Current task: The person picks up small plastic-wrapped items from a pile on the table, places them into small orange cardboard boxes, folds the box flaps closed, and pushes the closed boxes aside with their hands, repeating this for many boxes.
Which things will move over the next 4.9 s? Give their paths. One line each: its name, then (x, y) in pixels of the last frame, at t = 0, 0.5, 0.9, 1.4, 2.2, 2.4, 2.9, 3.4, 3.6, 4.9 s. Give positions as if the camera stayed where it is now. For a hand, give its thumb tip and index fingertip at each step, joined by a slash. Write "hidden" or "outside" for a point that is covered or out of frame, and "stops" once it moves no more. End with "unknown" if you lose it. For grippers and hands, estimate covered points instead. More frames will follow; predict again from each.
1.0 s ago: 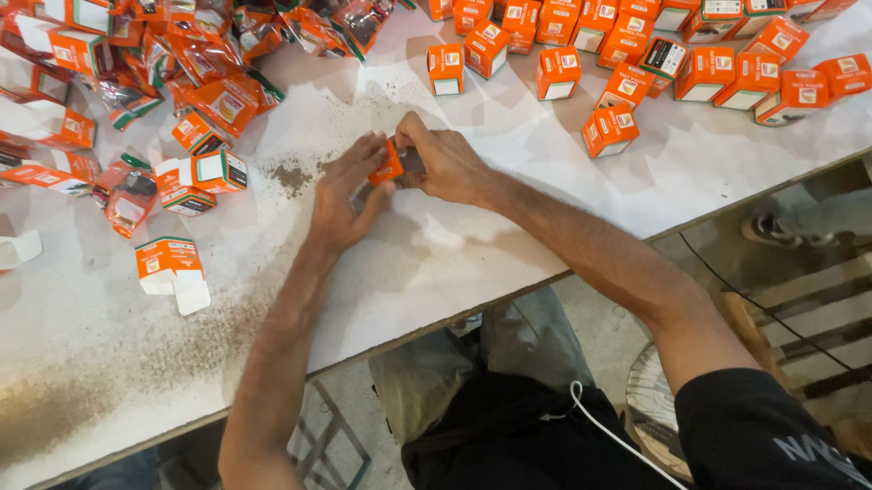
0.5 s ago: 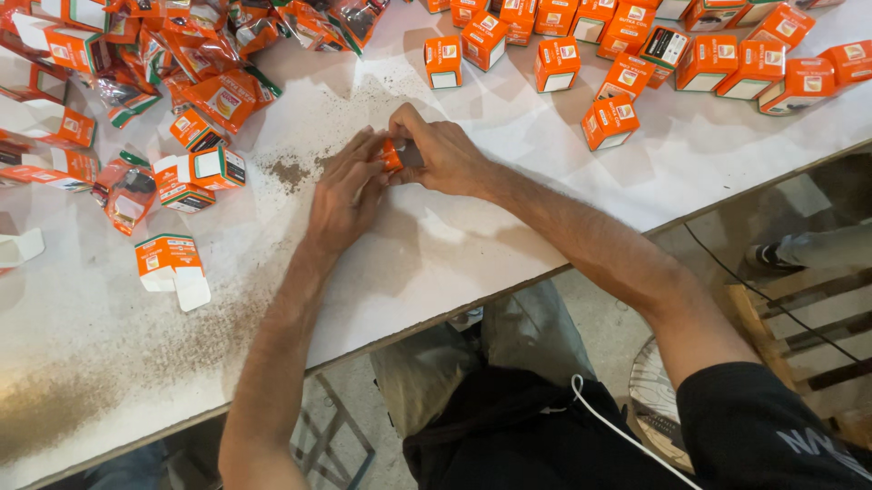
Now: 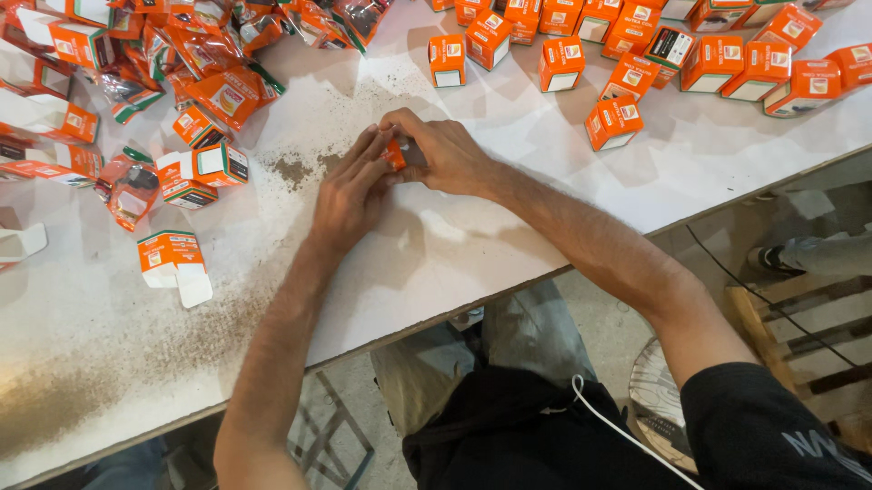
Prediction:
small orange cardboard box: (401, 154) (457, 53) (565, 62) stops
small orange cardboard box: (221, 165) (220, 164) (345, 129) (379, 135) (395, 151) (404, 154) (381, 161) (397, 158) (390, 152) (466, 45)
item in orange plastic wrapper: (232, 95) (232, 95) (232, 95) (268, 113) (374, 138) (390, 145) (375, 150) hidden hidden hidden
open orange cardboard box: (185, 182) (185, 182) (243, 198) (195, 175) (195, 175) (195, 175) (195, 175) (195, 175) (195, 175) hidden
left hand: (389, 176)/(387, 165) (249, 184)/(214, 133) (344, 151)/(333, 91) (297, 120)/(277, 90) (383, 145)/(384, 137) (384, 141)/(380, 131) (376, 151)/(377, 139) (373, 144)/(378, 123) (390, 170)/(385, 151) (373, 107)/(369, 91)
right hand: (387, 182)/(387, 124) (453, 69)/(442, 44) (382, 166)/(359, 114) (399, 164)/(374, 112) (393, 182)/(387, 135) (393, 185)/(389, 142) (400, 177)/(380, 140) (397, 178)/(400, 151) (398, 174)/(401, 125) (384, 134)/(379, 68)

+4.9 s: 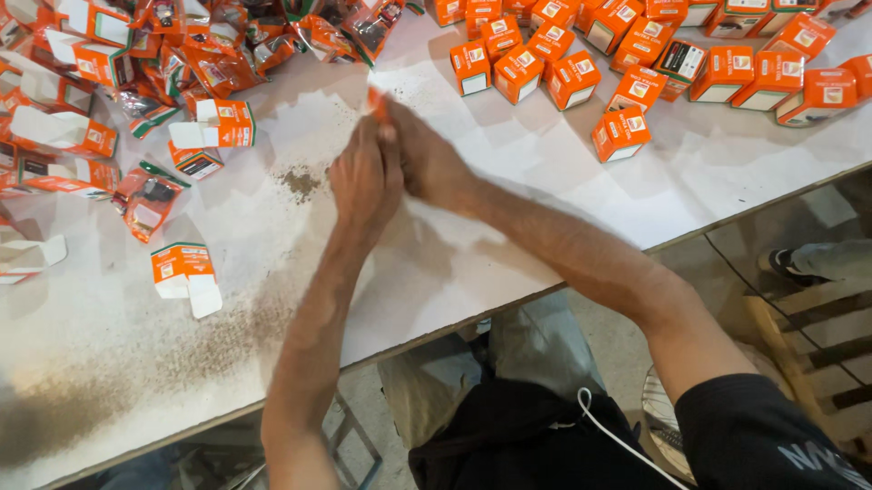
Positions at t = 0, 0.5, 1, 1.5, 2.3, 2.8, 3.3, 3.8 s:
small orange cardboard box: (379, 106) (409, 86) (392, 152) (395, 160) (376, 172) (378, 171) (386, 166) (425, 89)
item in orange plastic wrapper: (371, 27) (386, 28) (349, 147) (374, 151) (368, 160) hidden hidden hidden
item in orange plastic wrapper: (324, 38) (324, 22) (278, 119) stops
left hand: (374, 129)/(370, 113) (403, 46)/(388, 3) (366, 160)/(337, 133) (378, 163)/(372, 147) (370, 164)/(371, 150) (364, 159)/(368, 144) (378, 182)/(374, 173) (317, 151)/(280, 114)
right hand: (385, 155)/(379, 92) (413, 118)/(415, 66) (393, 176)/(381, 134) (388, 182)/(379, 139) (398, 185)/(372, 149) (395, 186)/(379, 163) (391, 186)/(397, 151) (423, 112)/(432, 63)

